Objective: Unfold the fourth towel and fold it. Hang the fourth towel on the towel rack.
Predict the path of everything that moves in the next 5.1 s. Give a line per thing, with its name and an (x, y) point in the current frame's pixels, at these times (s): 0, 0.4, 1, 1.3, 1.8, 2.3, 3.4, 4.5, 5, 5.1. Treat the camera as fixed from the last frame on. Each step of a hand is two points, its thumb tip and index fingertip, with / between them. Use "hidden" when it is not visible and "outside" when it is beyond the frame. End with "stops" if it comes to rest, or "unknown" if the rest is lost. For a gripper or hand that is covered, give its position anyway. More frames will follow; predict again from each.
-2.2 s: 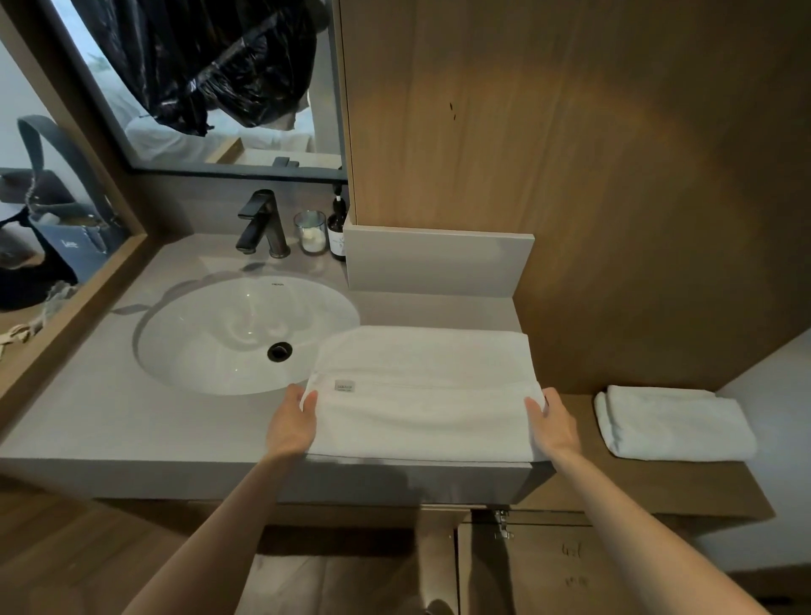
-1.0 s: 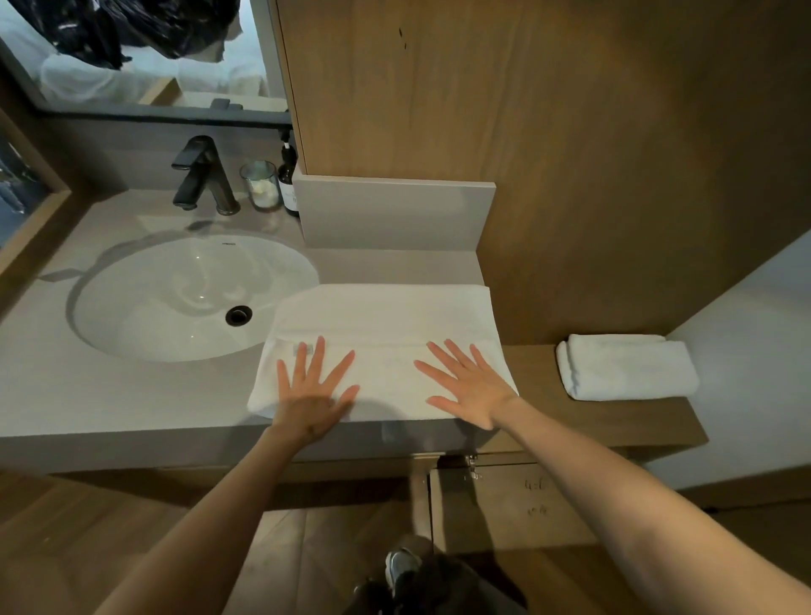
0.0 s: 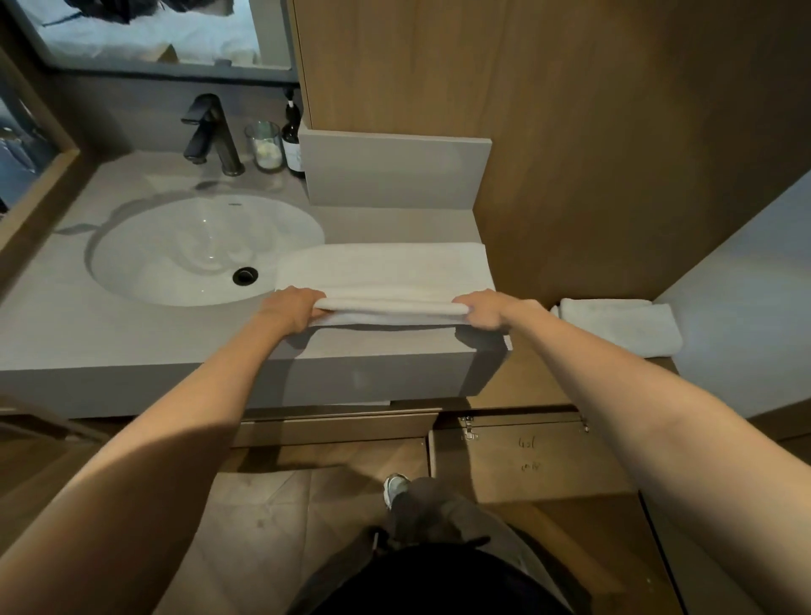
white hand towel: (387, 289) (386, 271) (383, 276) (385, 272) (385, 274) (385, 274) (380, 331) outside outside outside
left hand: (326, 309)/(319, 311) (320, 247)/(293, 255) (305, 244)/(296, 254) (329, 232)/(326, 225) (377, 262)/(367, 240) (367, 267)/(347, 242) (353, 339)/(321, 305) outside unknown
right hand: (459, 316)/(449, 315) (457, 251)/(470, 257) (445, 249)/(451, 246) (443, 243)/(428, 229) (397, 264)/(401, 242) (438, 271)/(448, 245) (460, 327)/(477, 298) outside unknown

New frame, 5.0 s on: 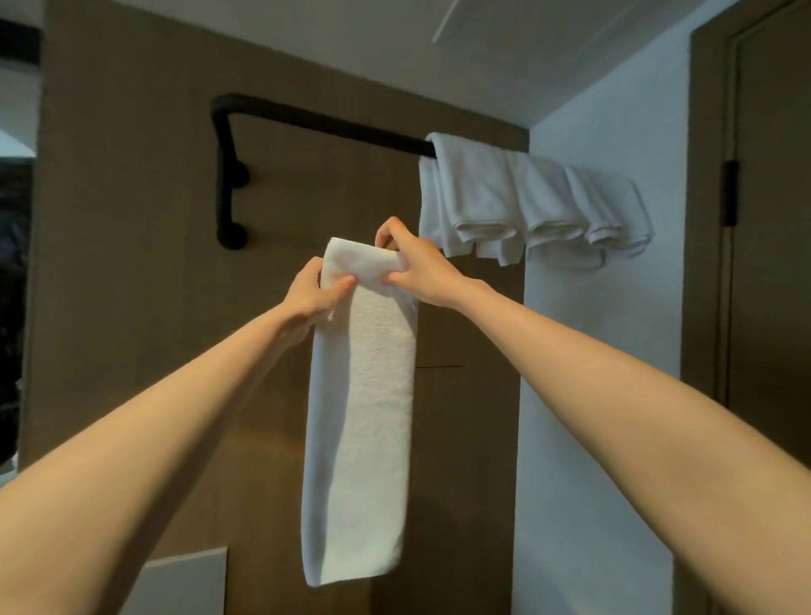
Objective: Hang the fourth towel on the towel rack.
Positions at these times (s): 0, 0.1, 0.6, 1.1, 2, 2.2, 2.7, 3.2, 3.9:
white hand towel: (361, 412) (359, 386) (342, 264) (381, 213) (393, 229) (403, 228) (396, 223) (392, 218) (357, 181)
left hand: (355, 275)/(341, 271) (354, 247)/(340, 245) (337, 118)/(323, 120) (373, 138)/(377, 94) (376, 138)/(361, 107) (342, 155)/(333, 150) (361, 155)/(351, 137) (350, 158)/(348, 152) (334, 219)/(328, 210)
right hand: (386, 276)/(381, 249) (382, 251)/(374, 219) (383, 148)/(398, 101) (411, 106)/(416, 97) (388, 124)/(380, 111) (361, 128)/(365, 108) (357, 118)/(379, 129) (371, 158)/(344, 127) (353, 159)/(348, 122)

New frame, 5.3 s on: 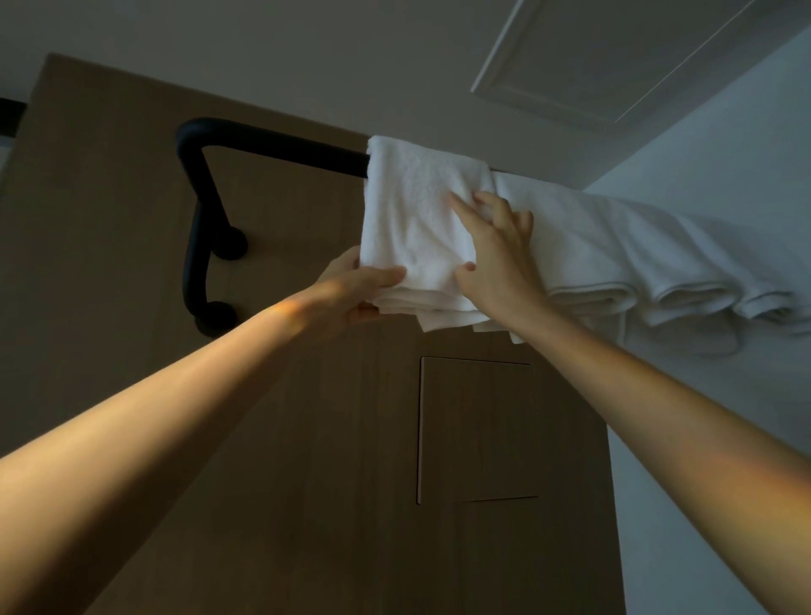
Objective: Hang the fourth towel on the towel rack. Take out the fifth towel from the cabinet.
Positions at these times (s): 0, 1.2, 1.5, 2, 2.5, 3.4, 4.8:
white hand towel: (424, 228) (423, 337) hidden hidden hidden hidden hidden
left hand: (409, 272)/(400, 258) outside/(375, 528) outside unknown
right hand: (476, 265)/(454, 192) outside/(466, 565) outside unknown

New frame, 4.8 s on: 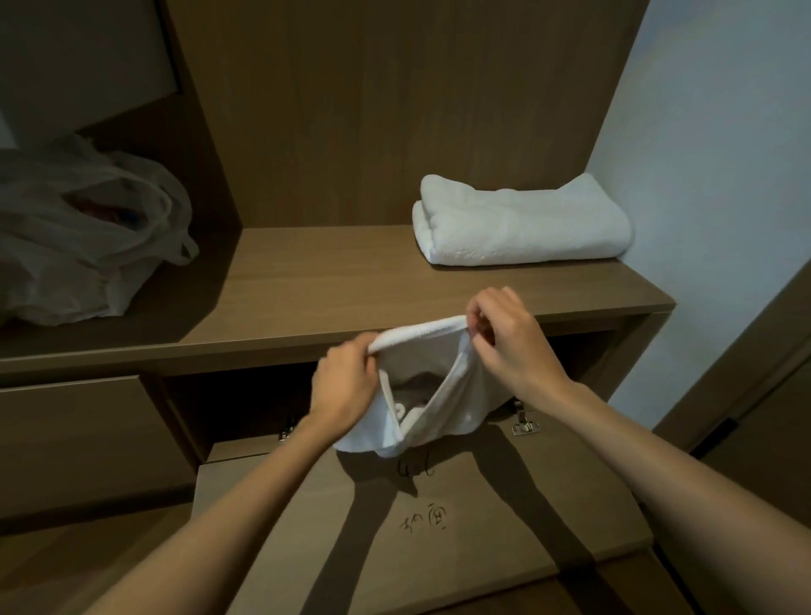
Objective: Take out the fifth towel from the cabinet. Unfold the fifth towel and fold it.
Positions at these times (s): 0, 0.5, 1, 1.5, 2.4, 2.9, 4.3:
white hand towel: (418, 387) (392, 367) (407, 301) (412, 233) hidden hidden outside
crumpled white towel: hidden hidden (386, 431) (364, 398) stops
left hand: (367, 351)/(380, 335) (336, 279)/(363, 258) (282, 231)/(295, 201) (285, 132)/(299, 100) unknown
right hand: (477, 333)/(473, 331) (435, 397)/(428, 399) (517, 194)/(500, 206) (501, 44)/(480, 58) unknown

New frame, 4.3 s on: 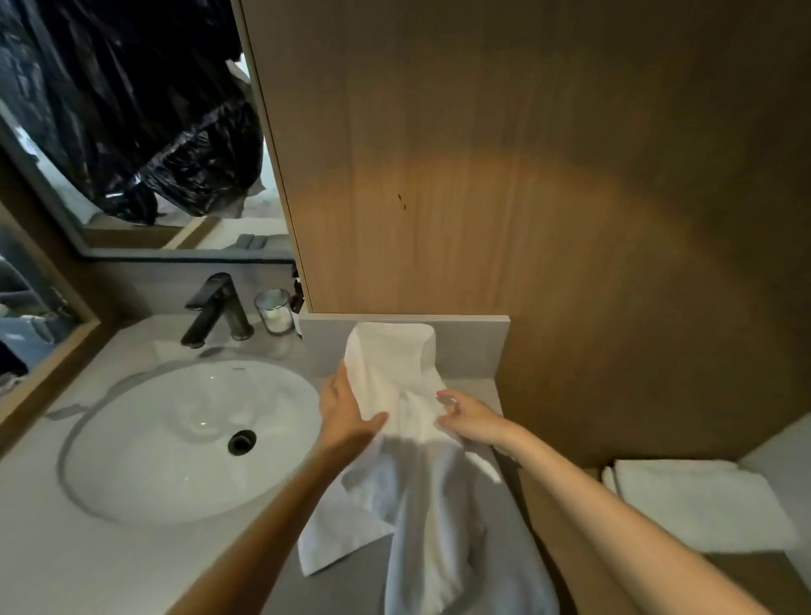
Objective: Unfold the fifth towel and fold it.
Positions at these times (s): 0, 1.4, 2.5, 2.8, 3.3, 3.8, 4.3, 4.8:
white hand towel: (412, 469) (396, 523) outside outside outside outside outside outside
left hand: (388, 414)/(347, 362) (317, 398)/(331, 401) outside/(678, 553) outside/(802, 598) (670, 604)/(676, 587) outside outside (276, 493)/(276, 494)
right hand: (437, 416)/(437, 394) (509, 478)/(512, 479) (674, 549)/(672, 502) outside/(810, 554) outside outside outside (642, 530)/(638, 524)

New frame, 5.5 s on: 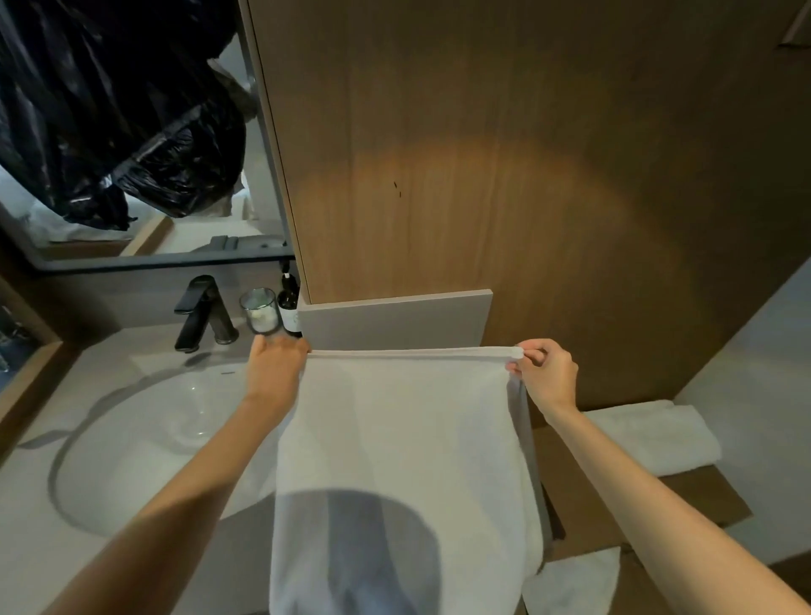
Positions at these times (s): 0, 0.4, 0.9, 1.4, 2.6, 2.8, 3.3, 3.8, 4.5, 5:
white hand towel: (405, 479) (410, 449) (407, 447) (410, 467) (406, 471) (405, 471) (408, 468) stops
left hand: (284, 362)/(304, 349) (296, 372)/(309, 370) (323, 372)/(324, 356) (402, 436)/(396, 420) (430, 500)/(412, 455) (432, 501)/(412, 455) (434, 500)/(411, 456) (431, 498)/(413, 457) (405, 490)/(394, 453) (391, 446)/(382, 420)
right hand: (514, 356)/(519, 349) (490, 352)/(486, 345) (476, 351)/(479, 343) (514, 422)/(508, 408) (459, 513)/(483, 514) (493, 499)/(511, 508) (536, 523)/(555, 511) (550, 530)/(555, 496) (483, 472)/(480, 431) (424, 435)/(418, 416)

